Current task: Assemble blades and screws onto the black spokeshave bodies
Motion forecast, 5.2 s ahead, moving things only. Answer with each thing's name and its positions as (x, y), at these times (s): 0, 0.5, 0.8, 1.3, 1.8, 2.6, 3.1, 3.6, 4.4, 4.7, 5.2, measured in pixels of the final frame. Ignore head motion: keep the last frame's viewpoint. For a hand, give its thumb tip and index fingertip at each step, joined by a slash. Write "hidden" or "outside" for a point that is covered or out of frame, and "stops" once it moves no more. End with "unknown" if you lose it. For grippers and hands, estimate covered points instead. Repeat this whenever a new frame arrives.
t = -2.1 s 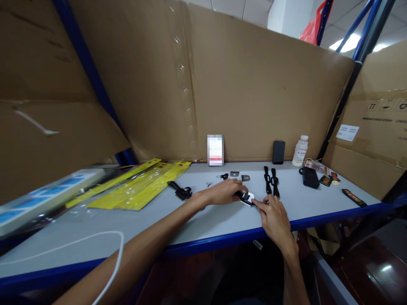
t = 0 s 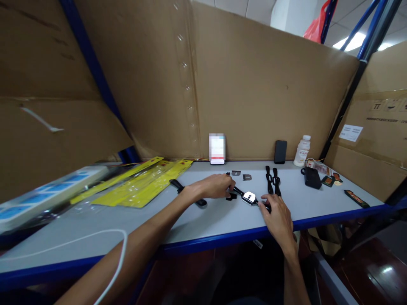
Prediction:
black cap plate: (231, 197) (234, 195) (238, 193) (247, 195) (246, 196) (248, 197) (249, 197) (248, 198) (250, 200) stops
left hand: (227, 196)/(229, 194) (230, 195)/(238, 196) (237, 190)/(243, 190) (247, 189)/(247, 188) (248, 188)/(249, 188) (223, 188)/(222, 188) (218, 183)/(222, 186) (244, 189)/(244, 192) (246, 193)/(247, 199) (243, 193)/(248, 201) (245, 194)/(250, 201)
right hand: (262, 202)/(260, 199) (261, 202)/(261, 200) (263, 201)/(261, 198) (264, 199)/(262, 194) (265, 199)/(262, 194) (265, 202)/(266, 207) (266, 201)/(265, 206) (263, 204)/(261, 204) (261, 205)/(258, 204) stops

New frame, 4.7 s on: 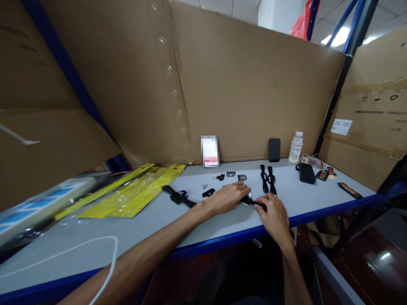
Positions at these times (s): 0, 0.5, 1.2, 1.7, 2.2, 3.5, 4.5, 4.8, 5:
right hand: (257, 204)/(254, 203) (257, 205)/(254, 203) (256, 203)/(255, 202) (256, 204)/(254, 203) (254, 205)/(252, 204) (247, 203)/(245, 195) (252, 204)/(250, 202) stops

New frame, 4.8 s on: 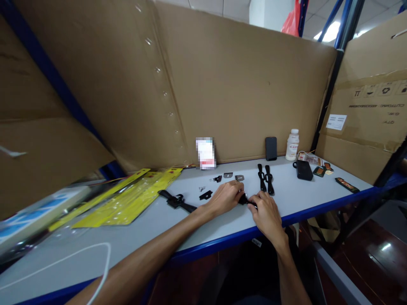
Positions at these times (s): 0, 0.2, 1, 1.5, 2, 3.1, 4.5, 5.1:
left hand: (241, 191)/(242, 194) (239, 192)/(240, 195) (242, 192)/(241, 197) (241, 193)/(240, 199) (242, 192)/(241, 197) (240, 195)/(245, 198) (229, 193)/(240, 197) (231, 193)/(249, 189)

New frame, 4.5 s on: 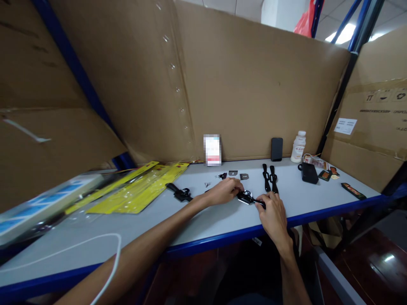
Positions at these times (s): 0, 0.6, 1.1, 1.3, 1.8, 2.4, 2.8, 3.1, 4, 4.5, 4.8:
left hand: (234, 191)/(244, 195) (236, 191)/(253, 188) (236, 191)/(252, 189) (239, 192)/(252, 192) (236, 188)/(247, 190) (236, 189)/(249, 194) (234, 188)/(246, 192) (236, 189)/(249, 194) (237, 189)/(246, 189) stops

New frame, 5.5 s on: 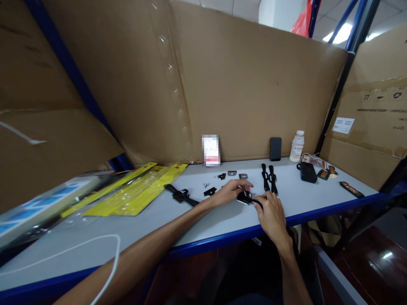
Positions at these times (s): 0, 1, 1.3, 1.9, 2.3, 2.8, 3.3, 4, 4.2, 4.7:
left hand: (241, 190)/(253, 190) (233, 188)/(247, 187) (233, 190)/(247, 188) (233, 189)/(246, 189) (233, 189)/(246, 189) (249, 195)/(243, 193) (240, 193)/(248, 196) (237, 190)/(248, 193) (237, 191)/(246, 197) (236, 190)/(248, 193)

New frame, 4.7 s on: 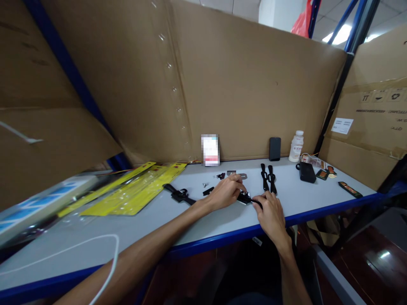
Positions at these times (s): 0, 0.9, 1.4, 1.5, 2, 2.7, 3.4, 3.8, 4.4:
black spokeshave body: (245, 199) (246, 200) (245, 199) (245, 199) (245, 198) (253, 200) (254, 195) (254, 194) (283, 182)
black cap plate: (244, 198) (246, 199) (245, 198) (245, 199) (244, 197) (252, 200) (254, 194) (254, 193) (283, 182)
left hand: (235, 189)/(247, 193) (243, 194)/(244, 193) (241, 193)/(245, 195) (241, 193)/(246, 196) (240, 192)/(246, 199) (236, 176)/(243, 178) (225, 171)/(230, 174) stops
right hand: (255, 203)/(253, 199) (256, 203)/(253, 199) (256, 203)/(252, 199) (256, 203)/(252, 198) (255, 203)/(250, 200) (263, 212)/(260, 209) (264, 206)/(262, 204) (267, 204)/(263, 202) (289, 197)/(287, 201)

